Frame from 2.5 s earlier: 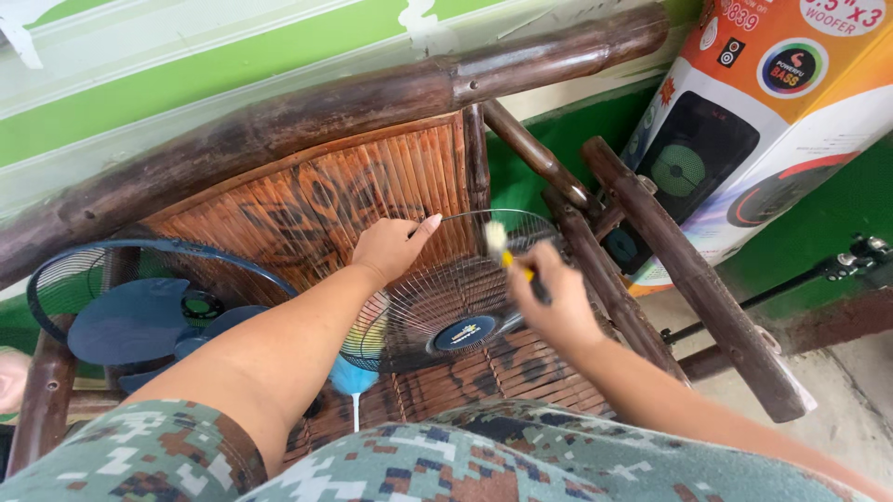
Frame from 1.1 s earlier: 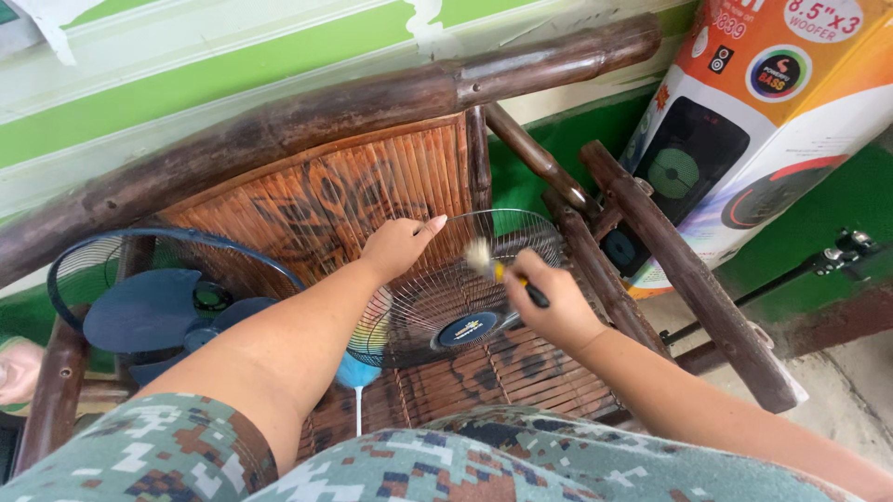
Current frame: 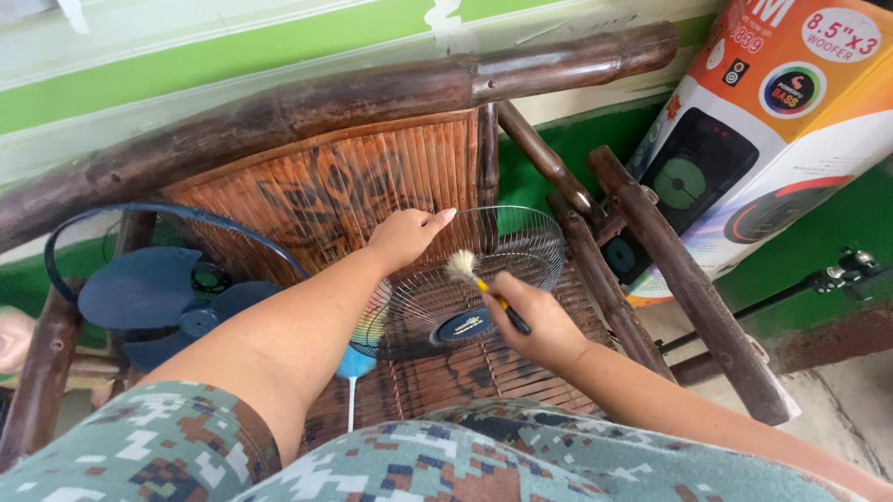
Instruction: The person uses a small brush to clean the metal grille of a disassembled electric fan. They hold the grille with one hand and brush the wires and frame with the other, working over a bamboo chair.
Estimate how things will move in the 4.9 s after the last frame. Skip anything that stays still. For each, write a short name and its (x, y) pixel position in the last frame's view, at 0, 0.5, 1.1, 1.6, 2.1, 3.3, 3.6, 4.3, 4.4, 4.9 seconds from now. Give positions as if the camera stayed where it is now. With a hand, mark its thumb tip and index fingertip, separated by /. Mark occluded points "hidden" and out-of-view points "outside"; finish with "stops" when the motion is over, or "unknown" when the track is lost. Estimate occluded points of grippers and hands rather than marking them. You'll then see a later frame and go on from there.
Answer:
small brush with yellow and black handle: (486, 290) (483, 307) (477, 313) (468, 315) (481, 332) (515, 263) (505, 302) (538, 238) (529, 246) (526, 242)
left hand: (452, 212)/(427, 244) (452, 210)/(422, 244) (451, 210)/(426, 242) (451, 209)/(422, 246) (449, 209)/(420, 247) (433, 208)/(402, 245) (428, 207)/(400, 246) (420, 209)/(388, 248) (419, 211)/(385, 250) (413, 213)/(381, 252)
right hand: (489, 303)/(495, 297) (484, 320)/(492, 314) (474, 325)/(482, 319) (468, 329)/(477, 323) (478, 342)/(481, 332) (521, 274)/(527, 275) (508, 309)/(512, 306) (542, 248)/(546, 253) (536, 253)/(540, 257) (531, 253)/(535, 259)

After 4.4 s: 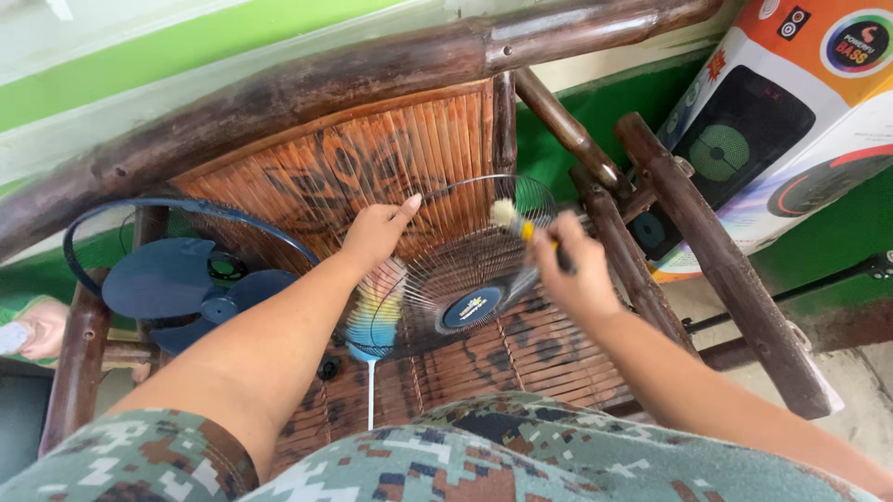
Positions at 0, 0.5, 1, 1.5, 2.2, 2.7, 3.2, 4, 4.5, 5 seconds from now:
small brush with yellow and black handle: (532, 233) (528, 229) (515, 254) (522, 225) (526, 218) (533, 208) (495, 259) (505, 300) (519, 281) (523, 274)
left hand: (418, 198)/(386, 238) (412, 200)/(382, 240) (399, 205)/(374, 249) (390, 213)/(381, 234) (422, 198)/(401, 240) (433, 203)/(418, 225) (445, 186)/(422, 217) (444, 179)/(425, 210) (434, 181)/(412, 214) (426, 183)/(406, 215)
right hand: (539, 240)/(544, 245) (534, 240)/(538, 246) (520, 256)/(525, 259) (529, 223)/(532, 232) (535, 205)/(537, 218) (542, 193)/(544, 209) (497, 276)/(505, 270) (508, 306)/(513, 299) (523, 280)/(525, 281) (529, 276)/(532, 277)

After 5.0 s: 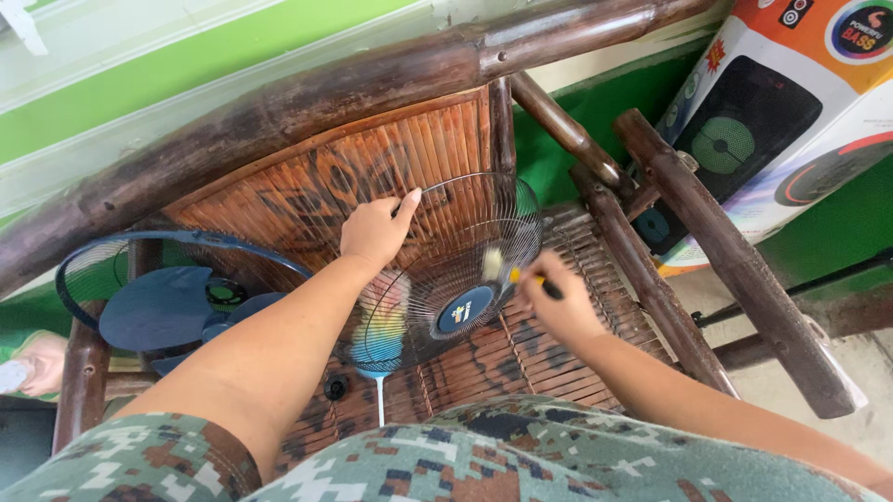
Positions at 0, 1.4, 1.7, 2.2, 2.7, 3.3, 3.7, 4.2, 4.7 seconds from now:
small brush with yellow and black handle: (519, 276) (502, 302) (533, 242) (534, 251) (534, 244) (542, 238) (549, 216) (520, 261) (515, 218)
left hand: (418, 192)/(401, 225) (406, 197)/(392, 229) (407, 199)/(390, 236) (402, 202)/(390, 235) (399, 206)/(384, 246) (397, 220)/(385, 244) (400, 221)/(387, 247) (422, 207)/(403, 225) (405, 225)/(393, 252)
right hand: (526, 278)/(529, 279) (505, 294)/(506, 296) (538, 245)/(540, 249) (537, 255)/(538, 259) (538, 246)/(540, 251) (544, 241)/(545, 246) (554, 222)/(556, 224) (523, 258)/(525, 262) (519, 217)/(523, 221)

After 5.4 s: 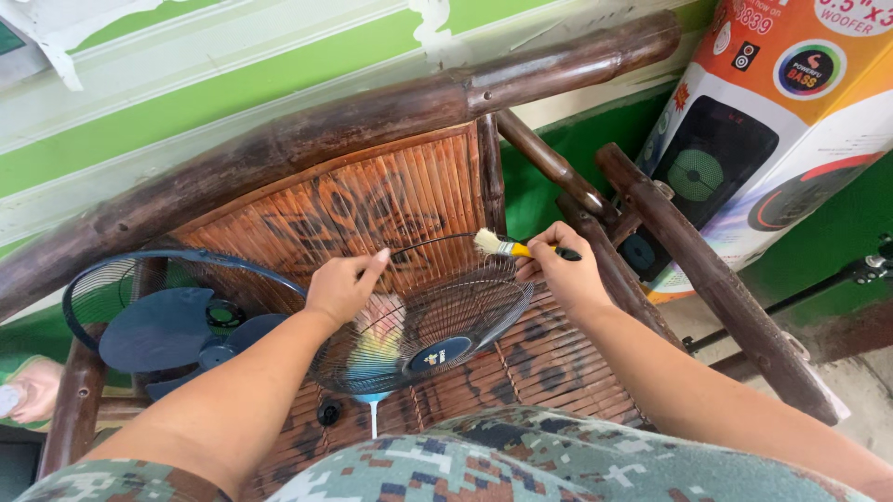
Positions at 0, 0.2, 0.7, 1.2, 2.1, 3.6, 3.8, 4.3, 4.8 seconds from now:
black wire fan grille: (423, 314) (423, 315) (441, 293) (456, 315) (436, 315) (425, 315) stops
small brush with yellow and black handle: (520, 250) (508, 254) (496, 248) (486, 258) (502, 281) (460, 297) (466, 318) (474, 320) (462, 296)
left hand: (386, 255)/(374, 277) (421, 237)/(407, 256) (444, 227)/(424, 264) (422, 243)/(404, 288) (438, 225)/(424, 243) (422, 231)/(411, 250) (421, 225)/(411, 247) (421, 220)/(414, 242) (424, 221)/(417, 242)
right hand: (532, 241)/(532, 249) (517, 246)/(518, 252) (501, 239)/(504, 243) (491, 250)/(494, 255) (502, 277)/(510, 280) (462, 306)/(469, 300) (467, 331)/(472, 322) (477, 344)/(481, 332) (471, 315)/(475, 305)

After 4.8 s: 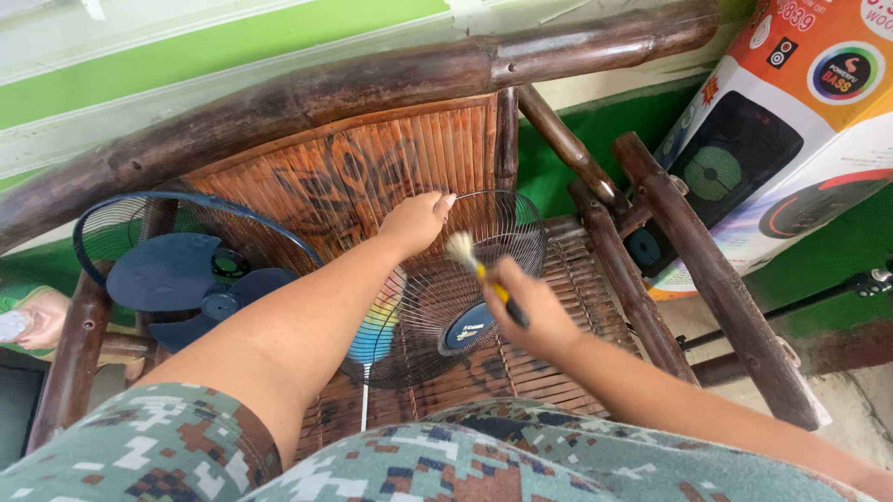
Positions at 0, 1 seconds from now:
small brush with yellow and black handle: (484, 275) (485, 308)
right hand: (491, 294)/(496, 286) (484, 313)/(485, 300)

